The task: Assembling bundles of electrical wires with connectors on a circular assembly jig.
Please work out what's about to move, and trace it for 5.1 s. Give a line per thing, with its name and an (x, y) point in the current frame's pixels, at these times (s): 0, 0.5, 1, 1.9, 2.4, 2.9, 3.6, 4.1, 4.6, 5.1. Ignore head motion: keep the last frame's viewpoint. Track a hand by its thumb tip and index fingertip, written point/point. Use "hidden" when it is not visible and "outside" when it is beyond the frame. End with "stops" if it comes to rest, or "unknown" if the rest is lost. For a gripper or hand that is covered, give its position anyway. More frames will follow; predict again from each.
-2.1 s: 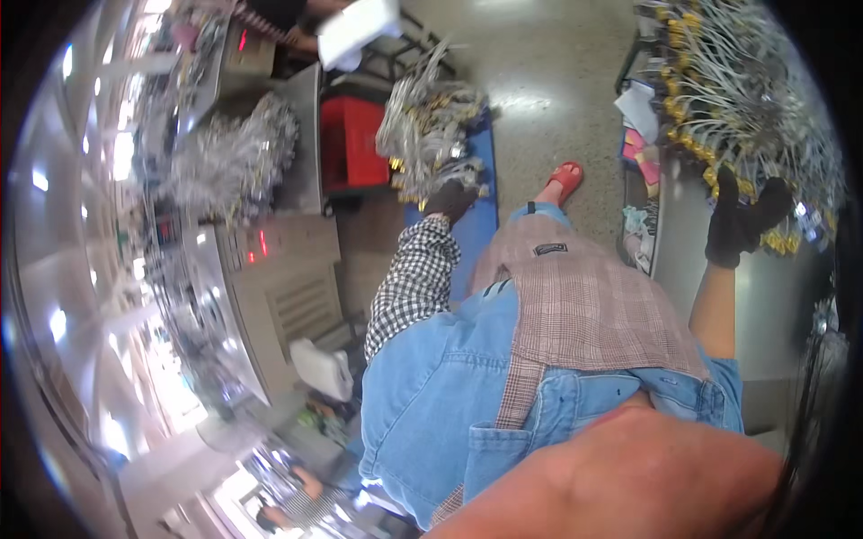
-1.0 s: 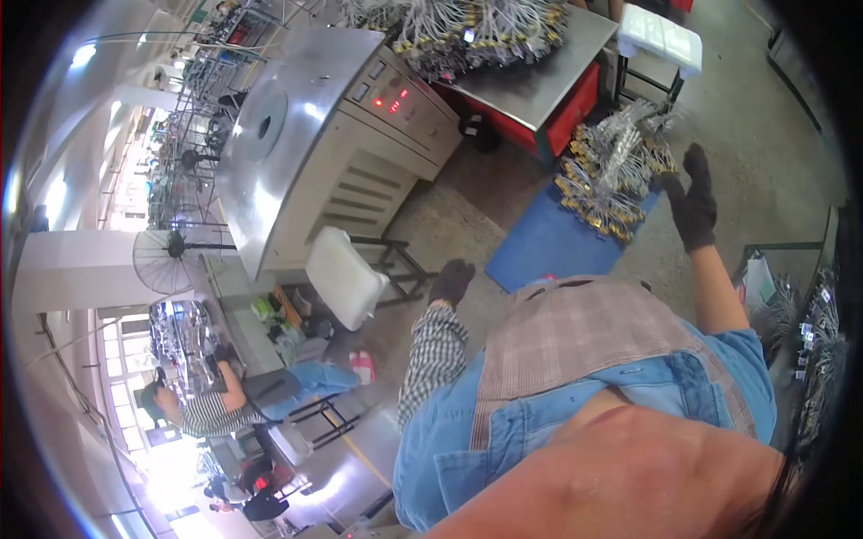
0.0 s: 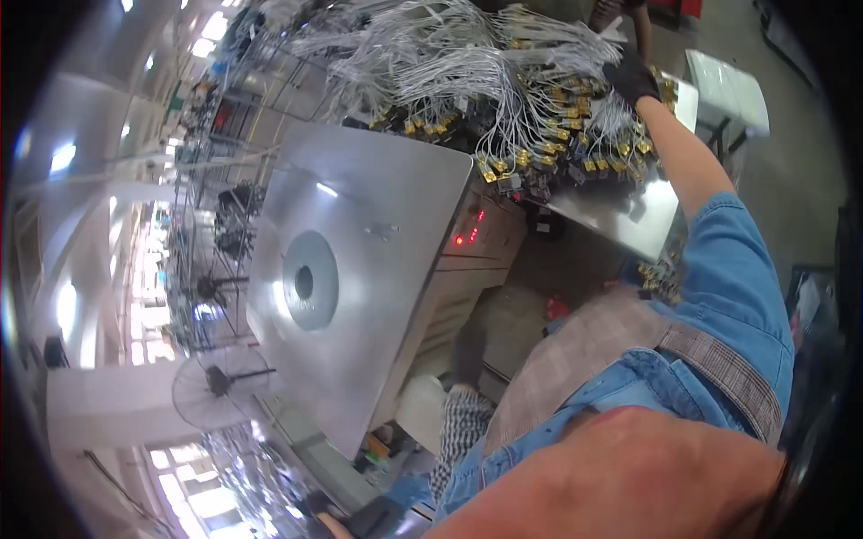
white wire bundle with brass connectors: (604, 101) (605, 100) (650, 118) (604, 82) (260, 324) (295, 358) (296, 348) (287, 337) (299, 336) (307, 323)
white wire bundle with brass connectors: (506, 108) (506, 108) (557, 96) (515, 107) (247, 302) (271, 375) (279, 385) (292, 387) (299, 382) (297, 392)
left hand: (486, 341)/(477, 325) (573, 107)/(574, 103) (634, 98)/(621, 82) (594, 119)/(598, 93) (255, 327)/(245, 319) (233, 401)/(235, 389) (235, 406)/(236, 393) (238, 417)/(238, 401) (244, 408)/(242, 396) (242, 417)/(244, 401)
right hand: (608, 65)/(619, 37) (595, 64)/(606, 40) (649, 112)/(648, 92) (632, 167)/(628, 104) (258, 360)/(229, 333) (236, 340)/(225, 329) (235, 343)/(227, 338) (203, 290)/(198, 290) (248, 309)/(239, 297) (301, 278)/(283, 258)

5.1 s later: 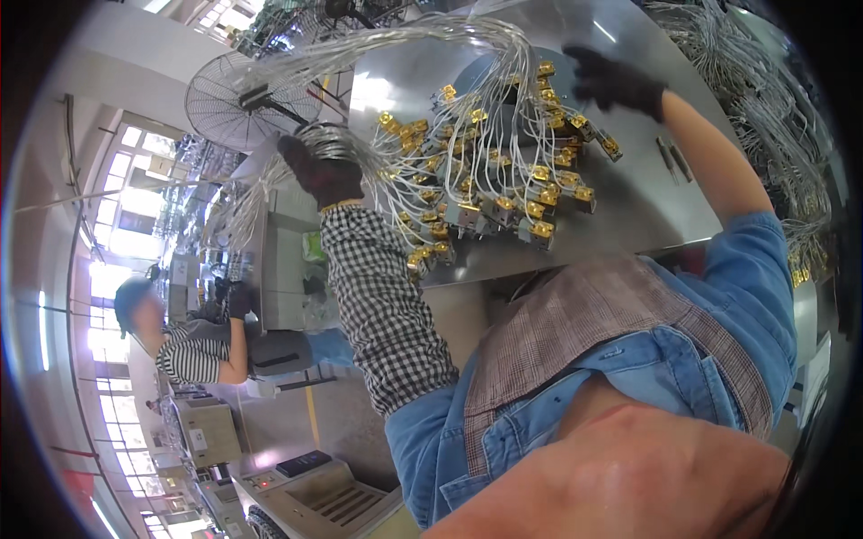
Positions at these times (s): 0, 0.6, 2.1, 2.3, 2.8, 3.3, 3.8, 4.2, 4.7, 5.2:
white wire bundle with brass connectors: (506, 128) (497, 129) (578, 89) (578, 83) (586, 82) (616, 73) (626, 80) (619, 77) (584, 72) (572, 82)
white wire bundle with brass connectors: (378, 175) (370, 187) (371, 185) (360, 182) stops
left hand: (280, 141)/(303, 124) (262, 162)/(293, 140) (292, 160)/(309, 150) (318, 171)/(308, 171) (523, 62)/(509, 56) (592, 13)/outside (608, 14)/(585, 3) (575, 9)/(563, 1) (553, 13)/(532, 3) (523, 21)/(512, 13)
right hand: (579, 92)/(566, 54) (603, 149)/(581, 106) outside (599, 2)/outside outside outside (540, 4)/outside (513, 16)/(507, 14) outside/(505, 2) (533, 24)/(524, 12)

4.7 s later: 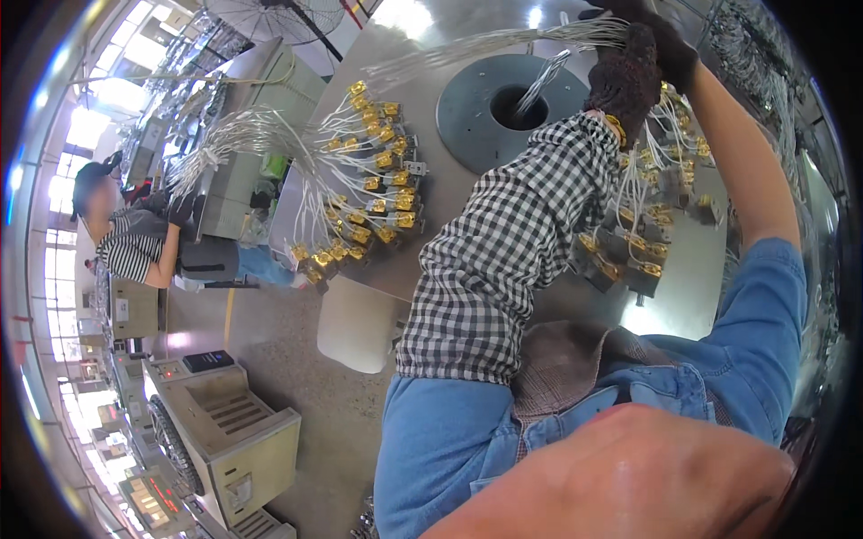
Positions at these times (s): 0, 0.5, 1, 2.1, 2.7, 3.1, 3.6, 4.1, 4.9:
white wire bundle with brass connectors: (647, 155) (626, 165) (645, 164) (641, 167) (619, 167) (604, 156) (600, 155) (617, 141) (599, 142)
left hand: (662, 75)/(645, 45) (623, 67)/(615, 46) (544, 65)/(522, 53) (560, 120)/(552, 108) (545, 94)/(529, 52) (538, 96)/(540, 67) (535, 98)/(522, 79) (598, 97)/(581, 59) (581, 98)/(555, 72)
right hand: (634, 33)/(614, 22) (630, 72)/(630, 52) (625, 54)/(626, 29) (576, 45)/(575, 33) (616, 51)/outside (609, 69)/(596, 45) (586, 46)/(578, 12) (667, 137)/(678, 115) (602, 42)/(613, 44)

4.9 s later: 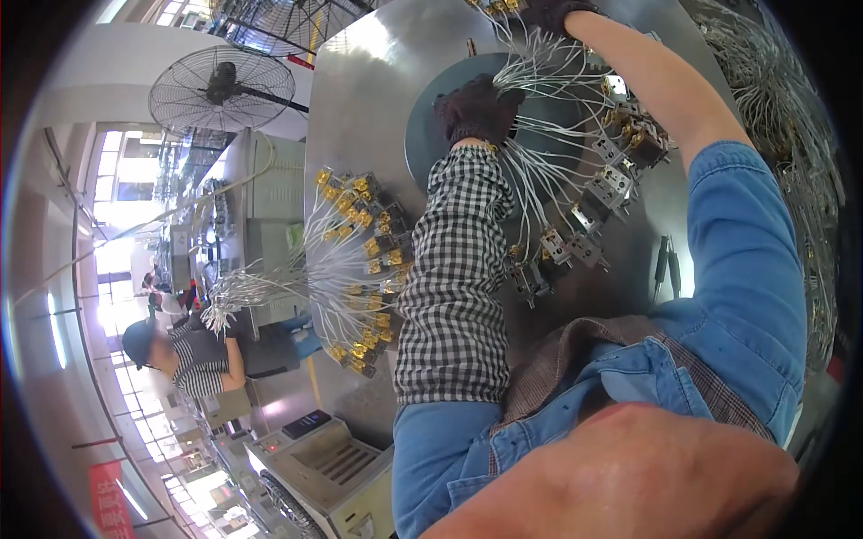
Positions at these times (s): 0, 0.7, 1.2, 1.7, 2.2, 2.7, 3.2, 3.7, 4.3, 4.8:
white wire bundle with brass connectors: (566, 128) (568, 131) (555, 137) (578, 142) (601, 101) (609, 118) (606, 119) (595, 145) (595, 141) (594, 138)
left hand: (522, 96)/(485, 78) (519, 84)/(487, 80) (485, 199)/(476, 155) (581, 259)/(574, 227) (624, 259)/(624, 222) (502, 230)/(511, 203) (484, 218)/(491, 192) (523, 95)/(494, 65) (532, 86)/(505, 69) (568, 93)/(574, 53)
right hand: (516, 14)/(529, 7) (549, 34)/outside (623, 143)/(604, 111) (642, 123)/(619, 110) (492, 121)/(450, 88) (510, 151)/(498, 110) (513, 157)/(490, 110) (612, 77)/(604, 63) (641, 78)/(635, 70) (655, 98)/(672, 119)

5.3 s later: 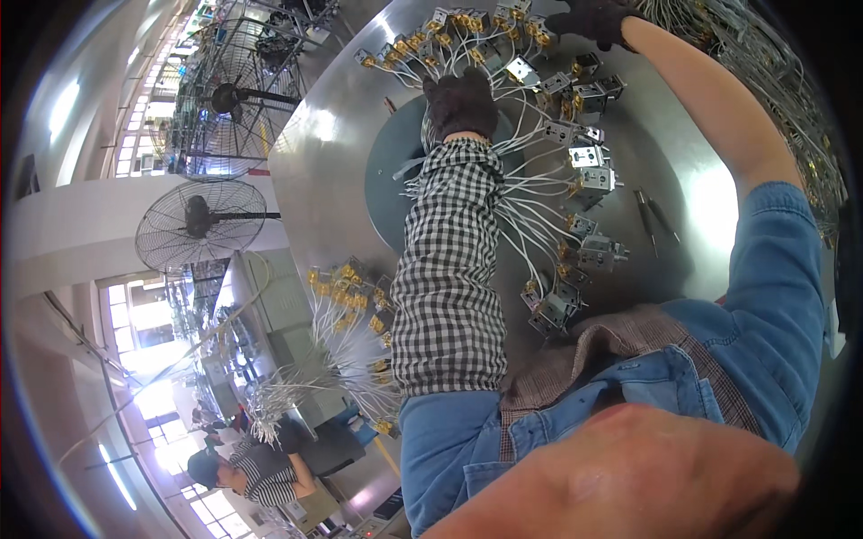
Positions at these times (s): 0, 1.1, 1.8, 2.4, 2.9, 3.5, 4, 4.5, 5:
white wire bundle with brass connectors: (526, 141) (499, 151) (491, 164) (489, 167) (482, 165) (449, 149) stops
white wire bundle with brass connectors: (337, 357) (337, 357) (337, 357) (337, 357) (337, 357) (337, 357) (336, 384) (350, 371) (360, 372)
left hand: (477, 94)/(466, 80) (421, 93)/(413, 80) (376, 101)/(371, 104) (369, 122)/(354, 118) (360, 92)/(333, 87) (286, 319)/(256, 299) (315, 389)/(297, 382) (319, 377)/(288, 355) (280, 358)/(268, 351)
right hand: (559, 30)/(553, 18) (456, 15)/outside (479, 45)/(483, 40) (472, 79)/(457, 59) (482, 65)/(489, 50) (559, 209)/(532, 184) (349, 327)/(311, 290) (286, 358)/(274, 329) (284, 376)/(281, 356)

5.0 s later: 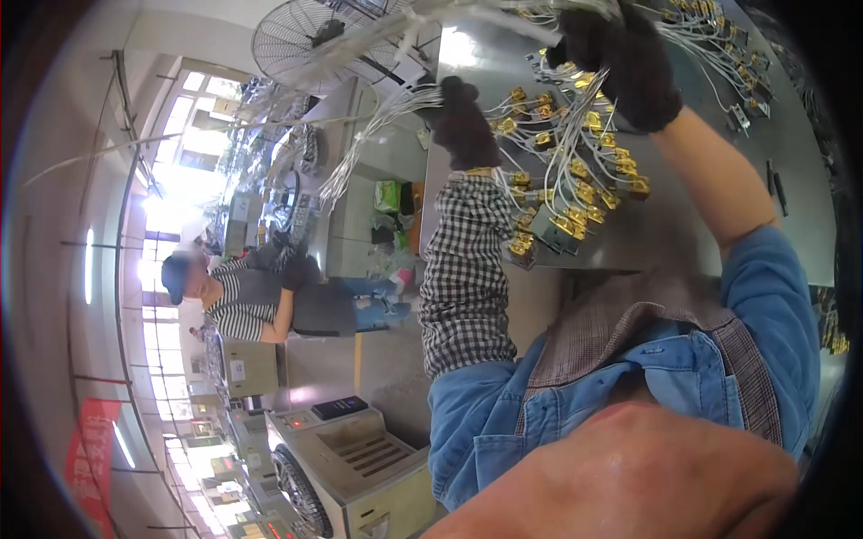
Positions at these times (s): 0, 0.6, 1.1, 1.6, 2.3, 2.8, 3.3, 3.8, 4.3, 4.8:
white wire bundle with brass connectors: (583, 115) (605, 128) (645, 165) (627, 168) (624, 160) (596, 127) (507, 145) (461, 151) (498, 134) (523, 125)
small white wire bundle with brass connectors: (465, 121) (456, 142) (409, 165) (421, 126) (477, 79) (485, 74) stops
left hand: (440, 89)/(421, 83) (400, 111)/(402, 98) (377, 111)/(385, 102) (418, 79)/(426, 70) (500, 59)/(503, 52) (600, 166)/(583, 84) (484, 113)/(484, 89) (474, 80)/(469, 73) (513, 97)/(525, 73) (542, 92)/(541, 68)
right hand: (566, 11)/(547, 14) (675, 15)/(649, 35) (739, 127)/(707, 118) (700, 111)/(673, 98) (660, 49)/(652, 40) (547, 47)/(562, 14) (461, 41)/outside (538, 52)/(535, 47) (568, 75)/(564, 63) (716, 223)/(704, 198)

